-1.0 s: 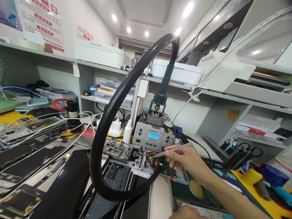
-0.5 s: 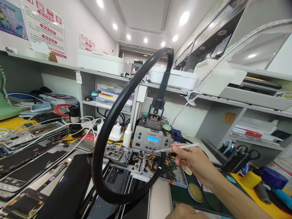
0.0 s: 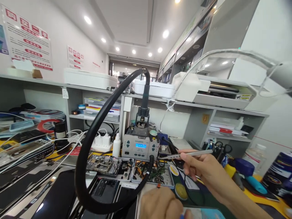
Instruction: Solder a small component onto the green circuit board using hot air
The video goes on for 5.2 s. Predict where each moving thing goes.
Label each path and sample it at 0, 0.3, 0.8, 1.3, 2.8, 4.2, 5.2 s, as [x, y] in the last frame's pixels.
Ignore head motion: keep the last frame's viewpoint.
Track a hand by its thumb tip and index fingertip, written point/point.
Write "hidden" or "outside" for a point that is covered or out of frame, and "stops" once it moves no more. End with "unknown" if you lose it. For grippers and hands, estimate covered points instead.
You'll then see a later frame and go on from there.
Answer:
silver metal tweezers: [187, 155] [213, 168] [215, 176] [204, 181] [204, 185] [207, 188] [210, 190]
small grey metal-backed phone component: hidden hidden [168, 177] [169, 179] [175, 183] [179, 185] [177, 186]
left hand: [183, 205]/[182, 214] [175, 187]/[169, 180] [170, 177]/[169, 187] [172, 178]/[170, 190] [178, 179]/[178, 193] [179, 179]/[178, 200] [177, 182]/[176, 197]
right hand: [180, 152]/[176, 155] [205, 163]/[196, 168] [211, 171]/[201, 172] [203, 176]/[198, 179] [201, 180]/[198, 184] [205, 185]/[200, 185] [207, 187]/[203, 186]

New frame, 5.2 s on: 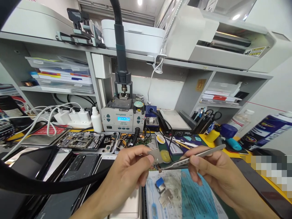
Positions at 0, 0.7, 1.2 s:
silver metal tweezers: [193, 159] [211, 171] [211, 174]
right hand: [190, 157]/[185, 155] [199, 175]/[199, 170] [197, 179]/[196, 174]

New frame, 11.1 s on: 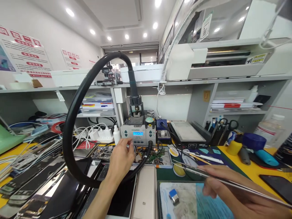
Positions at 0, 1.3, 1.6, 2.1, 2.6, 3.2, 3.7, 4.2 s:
silver metal tweezers: hidden [211, 155] [210, 156] [222, 162] [221, 169] [220, 173] [217, 168] [207, 170]
small silver module with blue film: [174, 197] [184, 198] [185, 197] hidden hidden hidden hidden hidden
left hand: [132, 143]/[133, 140] [193, 197]/[184, 198] [199, 194]/[188, 194] [212, 160]/[203, 161] [223, 173]/[206, 158] [230, 166]/[222, 168] [227, 171]/[227, 170] [211, 178]/[216, 176]

